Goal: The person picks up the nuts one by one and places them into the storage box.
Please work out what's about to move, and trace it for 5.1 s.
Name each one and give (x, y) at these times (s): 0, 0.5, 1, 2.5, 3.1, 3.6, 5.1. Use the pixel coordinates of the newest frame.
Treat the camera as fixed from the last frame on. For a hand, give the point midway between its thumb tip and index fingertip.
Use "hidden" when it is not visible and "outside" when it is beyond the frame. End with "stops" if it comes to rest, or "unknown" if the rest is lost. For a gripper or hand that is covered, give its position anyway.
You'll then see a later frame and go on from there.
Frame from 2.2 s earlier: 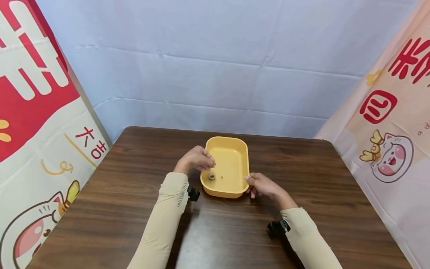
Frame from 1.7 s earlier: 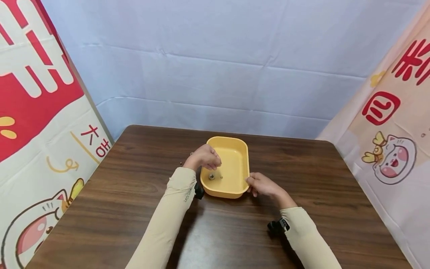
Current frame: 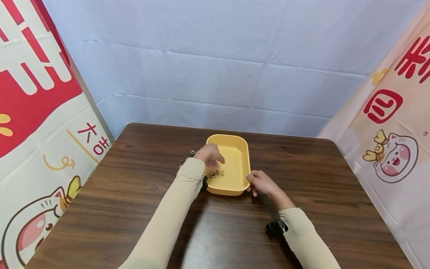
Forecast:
left hand: (227, 162) (232, 166) (231, 165) (206, 159) (196, 161) (191, 167) (192, 170)

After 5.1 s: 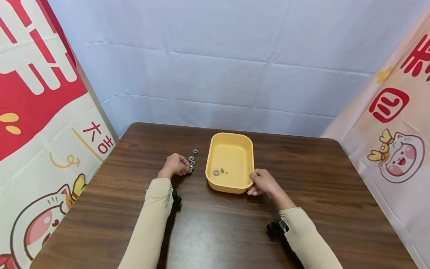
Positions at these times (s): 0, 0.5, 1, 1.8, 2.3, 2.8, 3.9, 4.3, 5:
large silver hex nut: (190, 169) (192, 166) (190, 166) (187, 165) (194, 162) (201, 161) (211, 159) (212, 161) (221, 164)
left hand: (195, 169) (196, 168) (196, 168) (192, 166) (199, 163) (207, 162) (216, 160) (217, 160) (226, 155)

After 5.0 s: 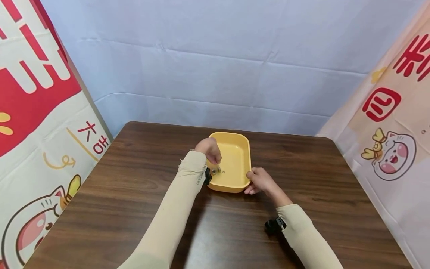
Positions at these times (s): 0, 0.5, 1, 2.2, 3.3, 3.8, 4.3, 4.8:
large silver hex nut: (218, 164) (223, 164) (225, 166) (229, 165) stops
left hand: (223, 155) (227, 158) (230, 166) (237, 160) (223, 155) (214, 154) (200, 155) (192, 160)

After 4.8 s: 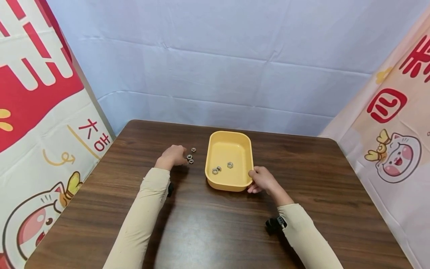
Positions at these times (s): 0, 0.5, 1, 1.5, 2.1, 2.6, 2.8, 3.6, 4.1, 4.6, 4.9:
tiny metal nut: (180, 165) (180, 165) (179, 166) (180, 167) (181, 167) (180, 168) (180, 168) (182, 165) (191, 162) (198, 162) (206, 161)
left hand: (192, 160) (186, 165) (184, 167) (185, 166) (186, 167) (185, 167) (185, 166) (187, 164) (195, 162) (201, 161) (207, 159)

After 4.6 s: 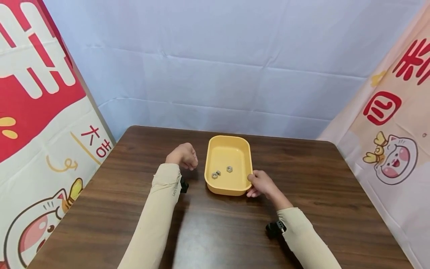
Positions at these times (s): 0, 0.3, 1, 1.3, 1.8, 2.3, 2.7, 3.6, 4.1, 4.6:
tiny metal nut: (196, 165) (204, 164) (215, 162) (218, 164) (220, 167) (221, 173) (222, 179) stops
left hand: (199, 165) (205, 162) (216, 159) (218, 160) (221, 165) (226, 168) (228, 168) (236, 166) (229, 163) (221, 160)

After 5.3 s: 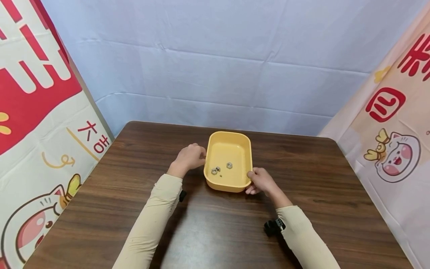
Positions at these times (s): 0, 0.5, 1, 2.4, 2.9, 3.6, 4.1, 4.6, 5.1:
left hand: (211, 159) (204, 161) (198, 162) (195, 164) (195, 165) (193, 163) (192, 164) (195, 163) (202, 161)

